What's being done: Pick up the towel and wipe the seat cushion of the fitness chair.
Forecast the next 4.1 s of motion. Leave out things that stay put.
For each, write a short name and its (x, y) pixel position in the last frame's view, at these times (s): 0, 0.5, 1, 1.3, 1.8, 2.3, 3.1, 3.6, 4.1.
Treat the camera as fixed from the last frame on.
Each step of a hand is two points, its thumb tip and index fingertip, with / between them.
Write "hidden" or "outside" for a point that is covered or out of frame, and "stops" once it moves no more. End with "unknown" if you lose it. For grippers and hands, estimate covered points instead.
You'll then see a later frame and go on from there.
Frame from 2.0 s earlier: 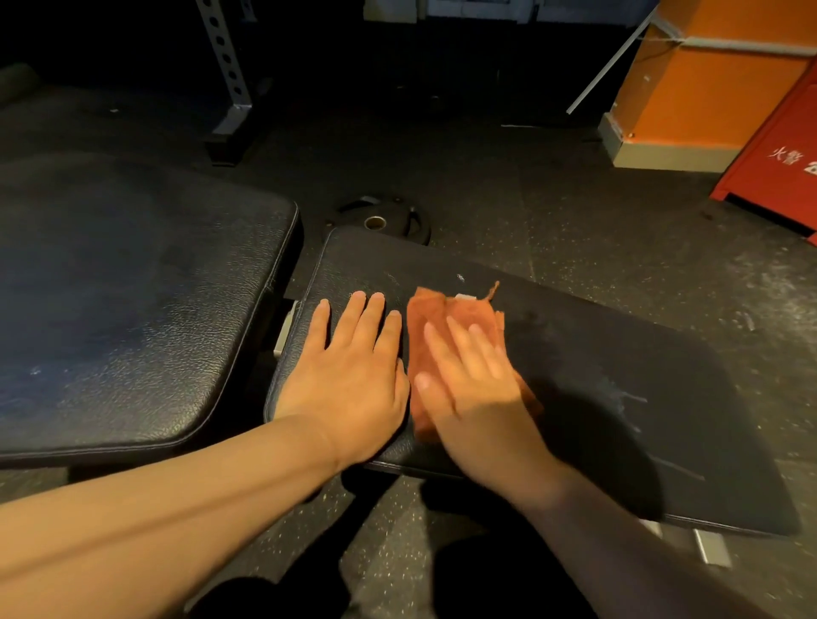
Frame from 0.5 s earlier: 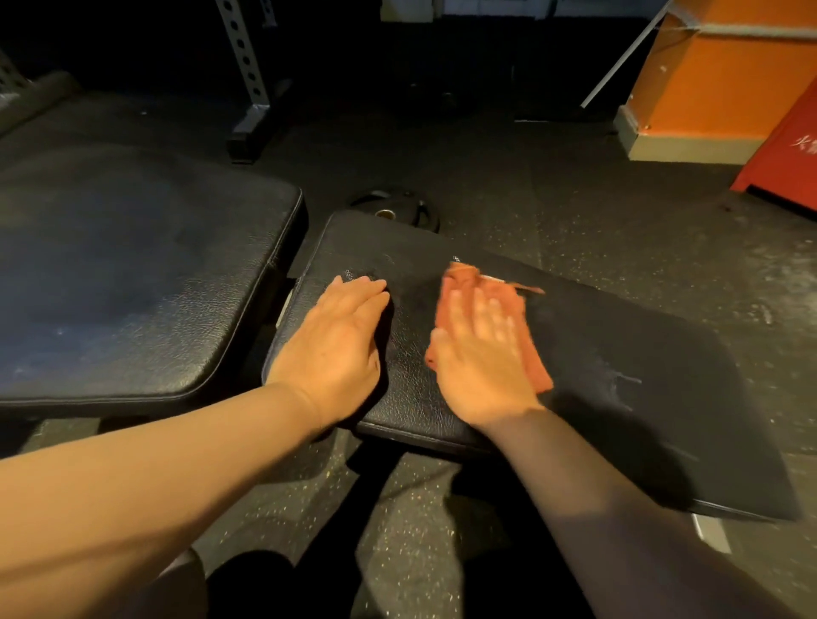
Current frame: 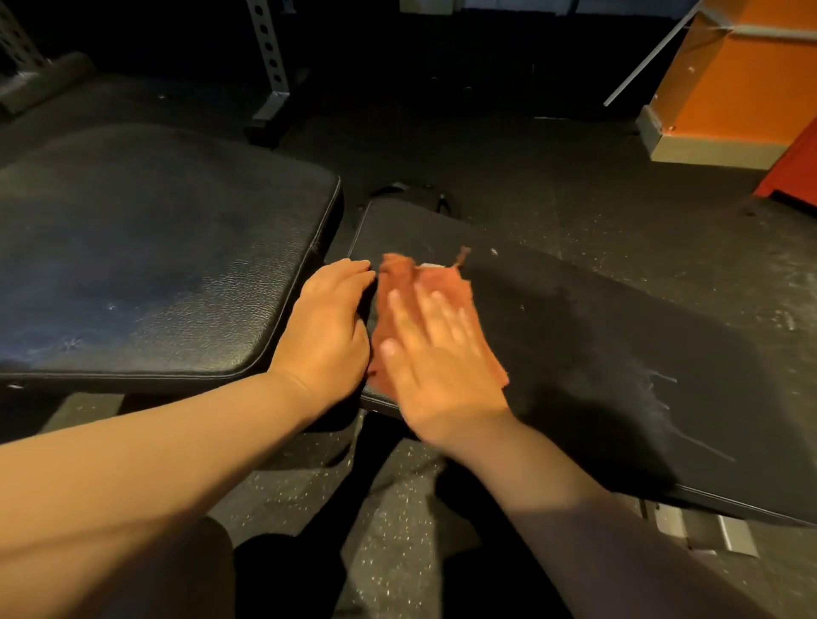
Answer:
orange towel: (431, 325) (415, 314) (414, 260) (416, 269) (420, 267) (439, 303) (493, 305) (571, 344) (634, 360)
left hand: (345, 313)/(369, 272) (341, 315)/(358, 268) (343, 311)/(358, 268) (345, 311)/(358, 264) (357, 274)/(364, 260) (382, 279)/(376, 261) (430, 274)/(427, 234) (488, 315)/(480, 275) (512, 332)/(501, 283)
right hand: (393, 340)/(400, 286) (398, 339)/(394, 287) (394, 268)/(393, 234) (402, 276)/(395, 242) (391, 276)/(389, 237) (421, 322)/(410, 278) (479, 320)/(470, 281) (553, 356)/(547, 322) (595, 360)/(585, 322)

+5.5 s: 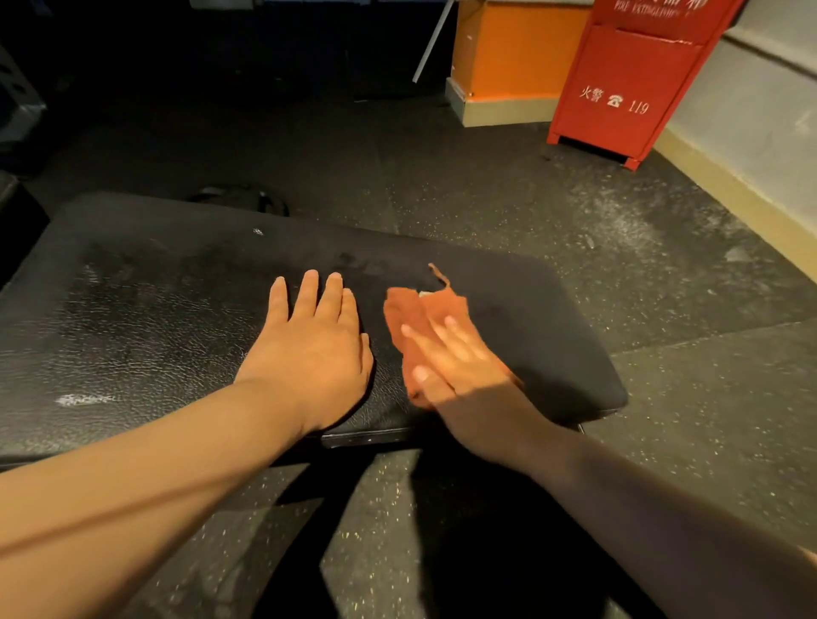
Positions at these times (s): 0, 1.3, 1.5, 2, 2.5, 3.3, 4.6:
orange towel: (437, 345) (369, 266) (345, 277) (286, 232) (232, 229) (264, 227) (272, 264)
left hand: (363, 333)/(345, 283) (255, 331)/(246, 304) (253, 335)/(248, 310) (185, 285)/(211, 242) (174, 275)/(178, 223) (175, 275)/(176, 224) (197, 294)/(185, 266)
right hand: (426, 359)/(415, 325) (339, 260)/(341, 232) (331, 289)/(324, 252) (258, 233)/(263, 205) (220, 243)/(217, 208) (244, 229)/(246, 204) (254, 267)/(249, 237)

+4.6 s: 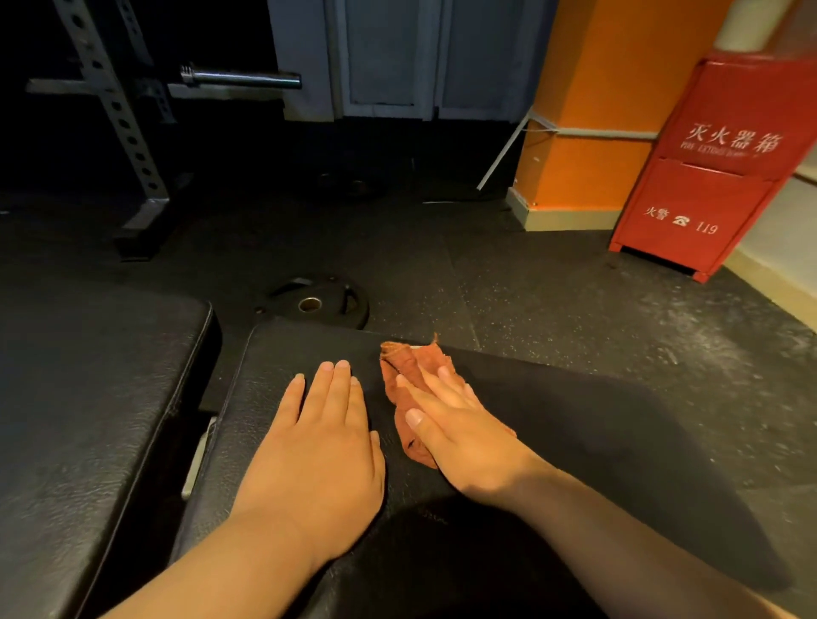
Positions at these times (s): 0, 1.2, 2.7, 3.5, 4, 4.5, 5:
orange towel: (428, 401) (439, 357) (414, 364) (411, 375) (443, 510) (506, 519) (490, 522)
left hand: (371, 435)/(344, 394) (375, 424)/(356, 363) (374, 427)/(355, 362) (372, 429)/(351, 364) (368, 428)/(354, 372) (323, 517)/(316, 446) (324, 522)/(321, 441)
right hand: (416, 405)/(403, 370) (418, 365)/(421, 333) (411, 370)/(397, 342) (393, 394)/(380, 365) (436, 548)/(400, 501) (503, 556)/(467, 507) (473, 544)/(428, 507)

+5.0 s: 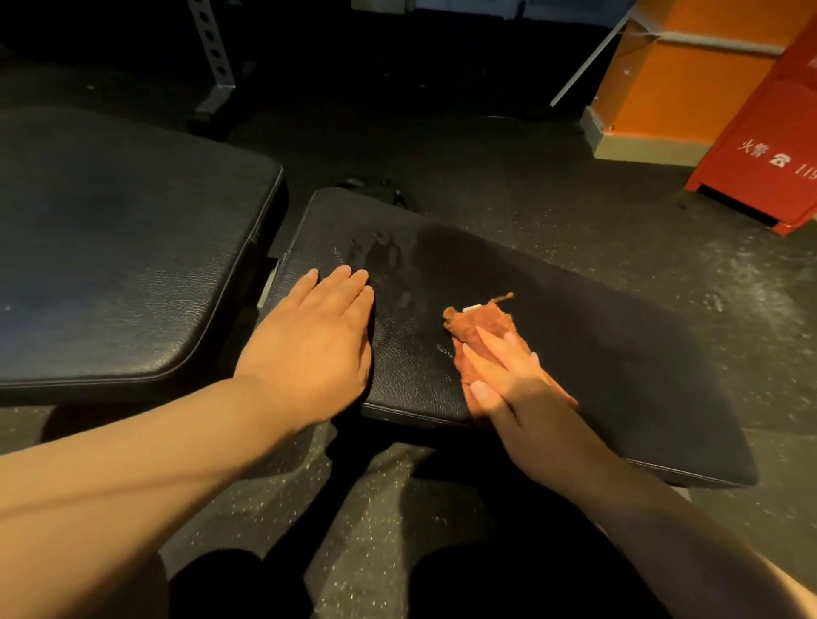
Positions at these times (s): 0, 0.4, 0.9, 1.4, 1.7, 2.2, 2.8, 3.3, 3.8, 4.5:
orange towel: (495, 357) (476, 349) (427, 365) (463, 363) (462, 326) (432, 299) (333, 315) (345, 289) (372, 257) (390, 276)
left hand: (365, 331)/(367, 282) (364, 333)/(360, 288) (363, 334)/(361, 285) (361, 335)/(358, 292) (361, 335)/(356, 293) (349, 332)/(346, 296) (375, 323)/(358, 266) (360, 277)/(356, 235) (390, 248)/(386, 212) (409, 276)/(413, 239)
right hand: (478, 370)/(447, 341) (455, 370)/(431, 345) (404, 387)/(387, 351) (448, 377)/(437, 331) (418, 334)/(427, 287) (383, 298)/(401, 264) (384, 328)/(372, 274) (430, 279)/(442, 247) (430, 277)/(439, 245) (446, 284)/(442, 246)

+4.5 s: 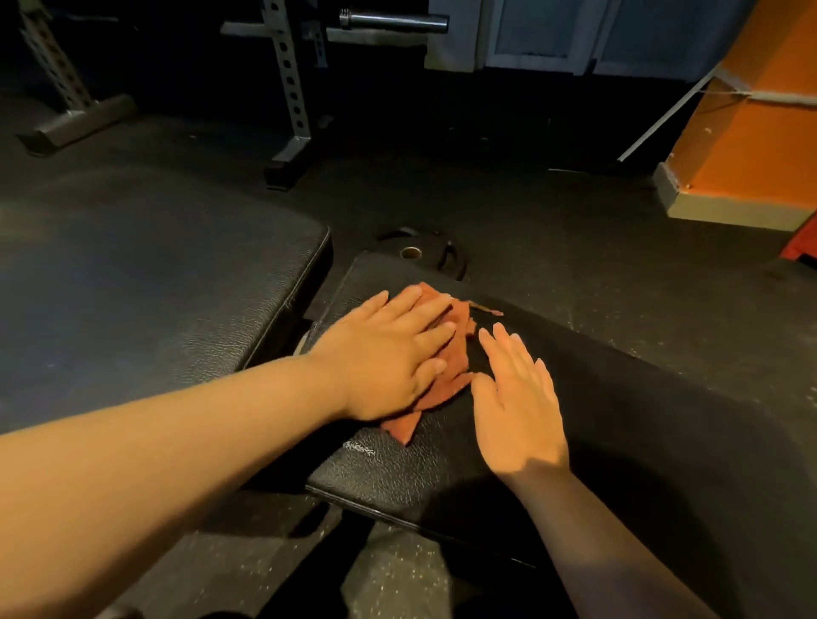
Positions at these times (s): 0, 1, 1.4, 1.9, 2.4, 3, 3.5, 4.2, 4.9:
orange towel: (421, 355) (359, 428) (353, 425) (339, 420) (331, 426) (337, 443) (364, 365) (377, 330) (338, 439)
left hand: (441, 359)/(451, 315) (371, 445)/(385, 380) (379, 437)/(368, 366) (374, 440)/(375, 369) (342, 454)/(351, 443) (328, 499)/(369, 448) (373, 363)/(397, 337) (385, 313)/(396, 297) (336, 460)/(376, 401)
right hand: (483, 368)/(482, 324) (477, 368)/(482, 329) (475, 374)/(479, 335) (472, 371)/(476, 335) (427, 433)/(453, 383) (432, 443)/(454, 386) (441, 412)/(466, 362) (426, 402)/(453, 350) (424, 402)/(449, 351)

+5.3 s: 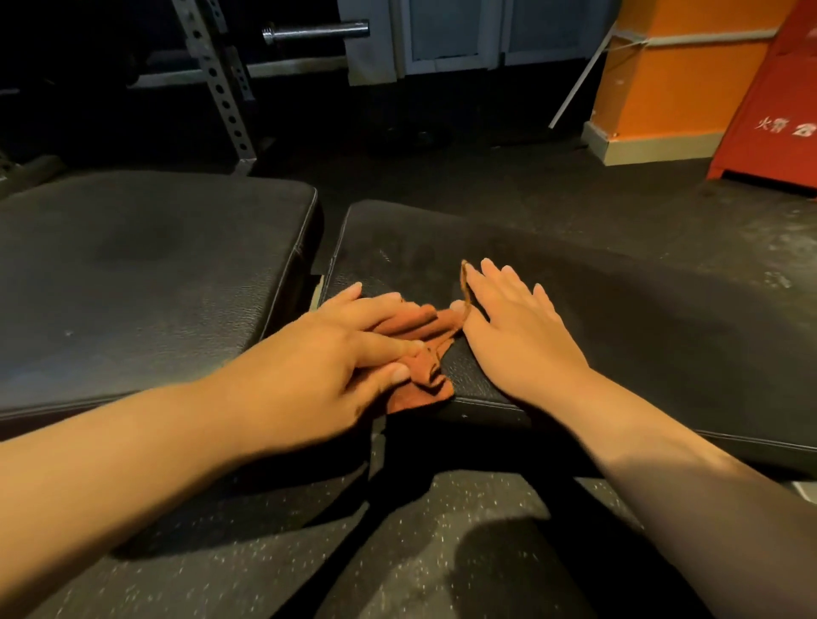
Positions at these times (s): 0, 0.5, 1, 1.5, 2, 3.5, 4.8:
orange towel: (411, 355) (402, 291) (390, 276) (376, 310) (440, 342) (496, 321) (452, 321)
left hand: (407, 376)/(444, 355) (418, 276)/(409, 247) (389, 257)/(380, 240) (382, 291)/(382, 257) (444, 327)/(453, 287) (510, 339)/(496, 268) (349, 334)/(368, 287)
right hand: (463, 302)/(464, 261) (464, 314)/(467, 271) (464, 314)/(465, 271) (463, 316)/(464, 270) (500, 290)/(481, 270) (517, 279)/(499, 249) (404, 298)/(397, 289)

